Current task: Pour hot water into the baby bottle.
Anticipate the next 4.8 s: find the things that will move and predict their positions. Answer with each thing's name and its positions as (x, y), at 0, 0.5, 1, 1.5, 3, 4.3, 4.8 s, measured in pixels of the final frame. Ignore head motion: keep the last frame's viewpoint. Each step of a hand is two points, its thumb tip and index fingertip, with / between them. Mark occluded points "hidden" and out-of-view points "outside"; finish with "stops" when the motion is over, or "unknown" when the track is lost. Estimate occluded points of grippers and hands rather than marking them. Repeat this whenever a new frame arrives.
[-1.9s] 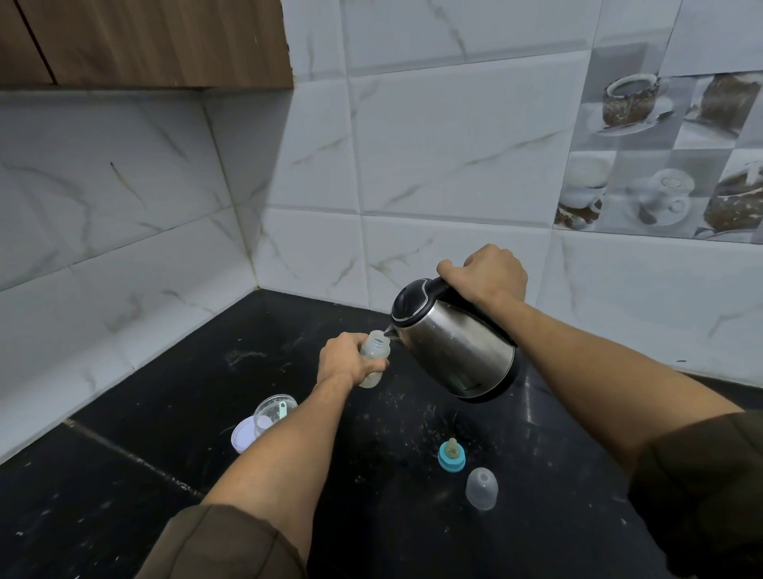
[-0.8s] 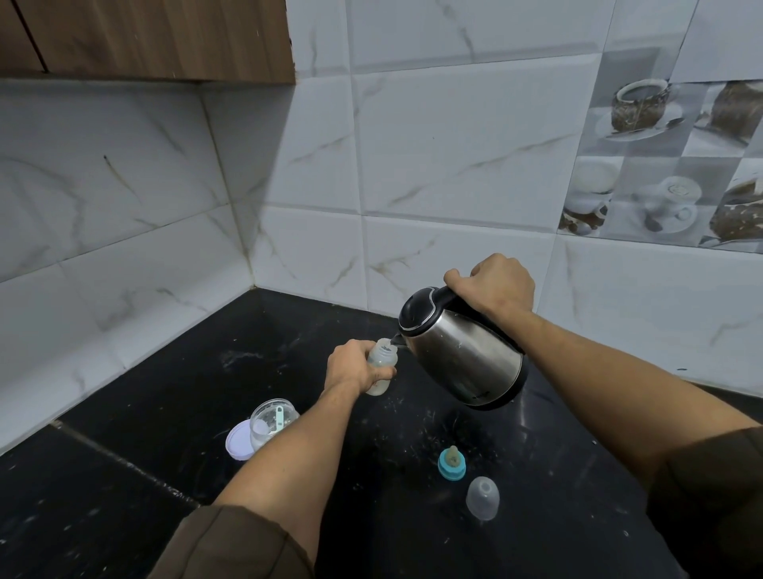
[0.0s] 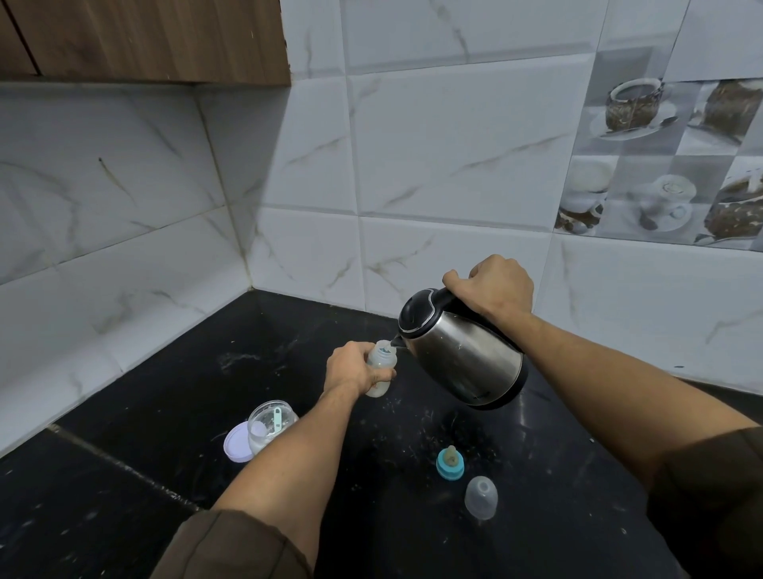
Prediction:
stainless steel electric kettle: (465, 350) (465, 351) (468, 352) (471, 352) (475, 355) (480, 357) (510, 363)
clear baby bottle with coloured print: (380, 369) (381, 370) (382, 370) (385, 369) (389, 372) (396, 371) (432, 362)
left hand: (394, 375)/(383, 357) (395, 376)/(384, 360) (397, 377)/(385, 359) (399, 375)/(386, 356) (402, 379)/(390, 360) (409, 376)/(397, 356) (446, 368)/(434, 354)
right hand: (453, 275)/(480, 295) (453, 278)/(481, 296) (455, 277)/(484, 295) (458, 276)/(488, 296) (464, 280)/(492, 301) (478, 283)/(506, 301) (538, 304)/(562, 328)

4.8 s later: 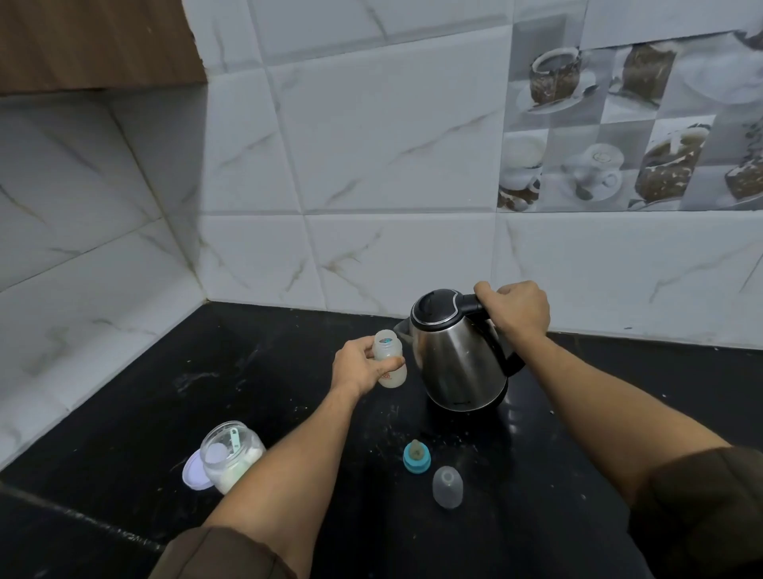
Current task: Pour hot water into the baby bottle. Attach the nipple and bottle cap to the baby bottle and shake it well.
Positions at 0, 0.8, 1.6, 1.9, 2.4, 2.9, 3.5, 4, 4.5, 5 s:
stainless steel electric kettle: (460, 352) (488, 364) (492, 356) stops
clear baby bottle with coloured print: (389, 359) (411, 361) (337, 391) (330, 414) (331, 435) (330, 440) (328, 445) stops
bottle nipple with blue screw ring: (416, 456) (416, 456) (416, 456) (416, 456) (414, 465) (347, 401) (319, 418) stops
left hand: (402, 363)/(390, 351) (424, 365)/(410, 355) (350, 389)/(334, 388) (344, 420)/(328, 408) (344, 443)/(332, 422) (345, 450)/(333, 428) (339, 450)/(329, 437) stops
right hand: (484, 288)/(507, 310) (537, 308)/(542, 332) (391, 408)/(386, 405) (399, 476)/(396, 437) (424, 467)/(412, 439) (346, 416)/(346, 394) (320, 431)/(314, 409) (314, 433)/(323, 417) (304, 434)/(319, 405) (296, 424)/(337, 411)

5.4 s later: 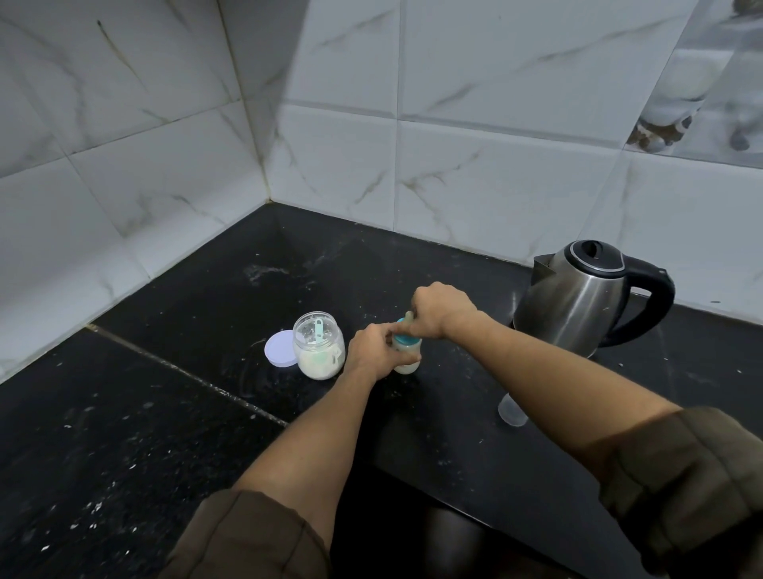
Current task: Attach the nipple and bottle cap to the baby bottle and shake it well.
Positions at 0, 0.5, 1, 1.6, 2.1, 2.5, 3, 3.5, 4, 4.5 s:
clear baby bottle with coloured print: (408, 353) (408, 354) (408, 357) (408, 360) (408, 358) (407, 362) (421, 359) (429, 364) stops
bottle nipple with blue screw ring: (405, 330) (403, 325) (401, 325) (399, 326) (401, 328) (396, 328) (422, 334) (433, 338) stops
clear dome bottle cap: (513, 412) (513, 412) (513, 412) (513, 412) (513, 412) (513, 412) (513, 412) (499, 394) (432, 325) (432, 334)
left hand: (417, 358)/(410, 338) (415, 357)/(404, 348) (415, 355)/(403, 353) (416, 356)/(404, 351) (417, 356)/(405, 348) (414, 356)/(402, 353) (437, 363)/(417, 345) (449, 372)/(426, 336) (445, 369)/(428, 349) (444, 369)/(429, 355)
right hand: (395, 326)/(427, 325) (391, 338)/(416, 321) (396, 332)/(411, 323) (397, 335)/(405, 322) (399, 338)/(407, 321) (398, 333)/(411, 327) (481, 356)/(489, 351) (501, 380)/(505, 368) (422, 333)/(420, 309) (427, 348)/(421, 320)

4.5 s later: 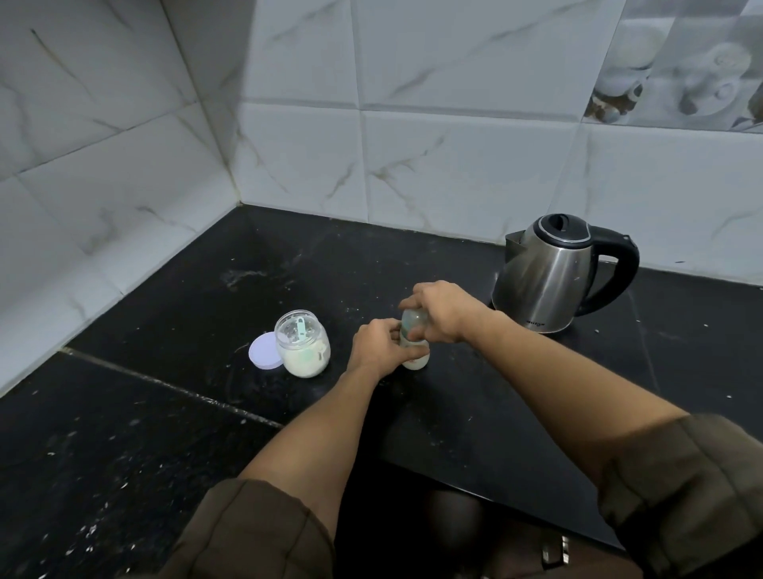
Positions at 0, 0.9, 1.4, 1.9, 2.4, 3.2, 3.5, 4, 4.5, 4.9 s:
clear baby bottle with coloured print: (415, 351) (376, 281) (395, 168) (377, 175) (374, 174) (367, 192) (400, 173) (391, 180) (387, 182) (394, 171)
bottle nipple with blue screw ring: (414, 327) (374, 245) (429, 144) (395, 119) (388, 113) (397, 157) (442, 161) (431, 166) (430, 164) (440, 159)
clear dome bottle cap: (414, 321) (361, 225) (457, 126) (435, 79) (429, 67) (414, 137) (461, 153) (452, 157) (452, 150) (462, 150)
left hand: (428, 353)/(412, 342) (391, 266)/(374, 272) (332, 226)/(319, 218) (341, 235)/(329, 228) (334, 215)/(327, 218) (327, 250)/(323, 248) (325, 249)/(318, 238) (322, 258)/(314, 247) stops
right hand: (410, 335)/(401, 308) (368, 278)/(375, 204) (391, 151)/(433, 129) (383, 144)/(406, 98) (384, 134)/(407, 87) (371, 172)/(393, 152) (414, 153)/(437, 156) (399, 161)/(422, 161) (408, 154)/(427, 158) (413, 149)/(427, 156)

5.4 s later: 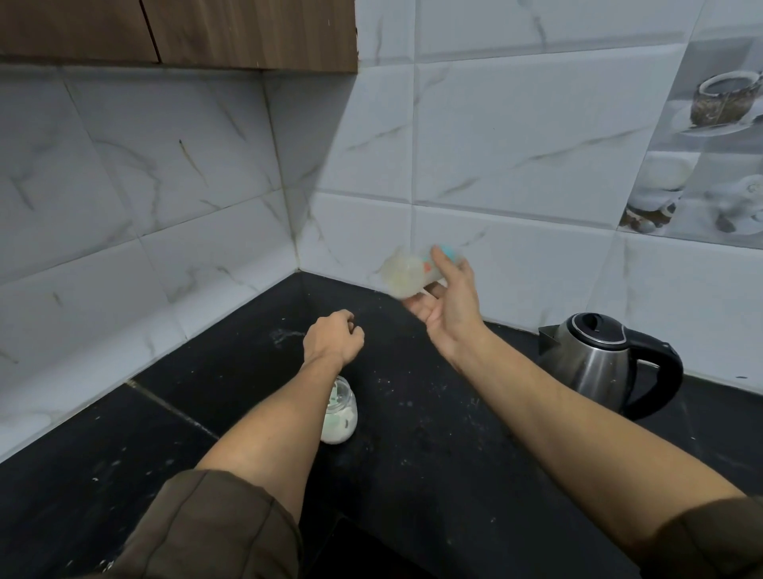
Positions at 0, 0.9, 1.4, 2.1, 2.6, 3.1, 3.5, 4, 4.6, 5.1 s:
clear baby bottle with coloured print: (410, 272) (389, 295) (382, 307) (384, 272) (376, 291) (375, 309) (379, 322) (381, 314) (413, 227) (381, 250)
bottle nipple with blue screw ring: (446, 258) (408, 255) (394, 261) (406, 230) (389, 242) (380, 261) (367, 282) (372, 277) (455, 206) (411, 204)
clear dome bottle cap: (457, 255) (413, 243) (398, 244) (417, 211) (394, 218) (382, 247) (365, 274) (411, 244) (471, 205) (427, 183)
left hand: (357, 327)/(352, 319) (359, 326)/(353, 324) (361, 328)/(354, 328) (358, 329)/(351, 326) (354, 329)/(349, 332) (354, 331)/(347, 330) (351, 329)/(348, 334) (351, 329)/(349, 332) (354, 325)/(355, 318) (355, 326)/(352, 324)
right hand: (422, 254)/(428, 253) (402, 260)/(408, 249) (388, 277)/(406, 233) (391, 253)/(429, 199) (379, 280)/(397, 211) (382, 271)/(378, 255) (370, 287)/(361, 295) (378, 274)/(372, 285) (426, 212)/(450, 197) (393, 232)/(440, 168)

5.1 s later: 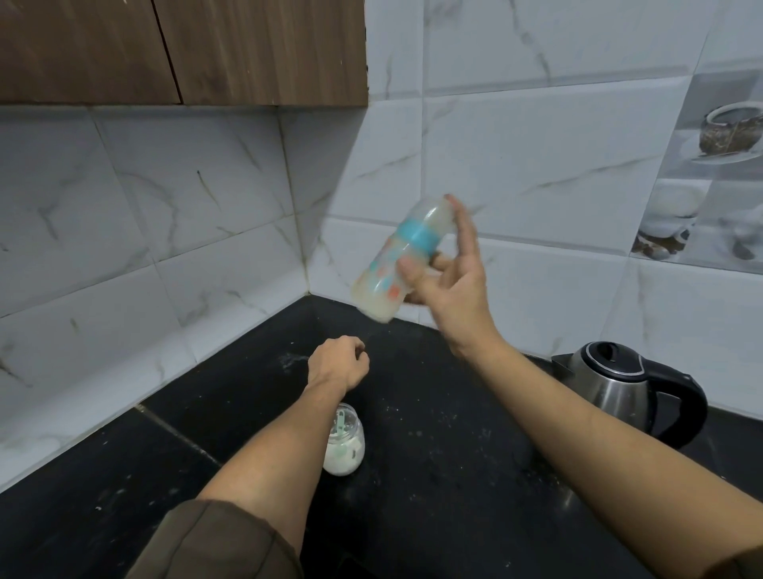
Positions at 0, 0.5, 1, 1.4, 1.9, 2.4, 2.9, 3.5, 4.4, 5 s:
clear baby bottle with coloured print: (389, 281) (387, 325) (386, 342) (386, 353) (401, 322) (400, 302) (389, 320) (395, 277) (382, 288) (397, 260)
bottle nipple with blue screw ring: (418, 235) (405, 278) (399, 297) (396, 304) (410, 282) (417, 283) (390, 278) (391, 265) (394, 246) (418, 223)
clear dome bottle cap: (434, 215) (414, 254) (406, 271) (401, 279) (413, 271) (401, 268) (390, 266) (393, 249) (400, 224) (428, 205)
left hand: (363, 354)/(360, 351) (365, 358)/(357, 358) (367, 361)/(358, 369) (363, 360)/(354, 360) (359, 358)/(355, 353) (360, 358)/(357, 352) (359, 356)/(354, 354) (363, 352)/(361, 348) (351, 350)/(348, 344) (351, 347)/(348, 342)
right hand: (400, 263)/(447, 200) (397, 309)/(426, 238) (391, 325)/(420, 243) (389, 335)/(407, 256) (415, 280)/(408, 277) (415, 275)/(407, 281) (396, 280)/(385, 277) (400, 259)/(396, 267) (389, 268)/(408, 214) (405, 244)/(436, 197)

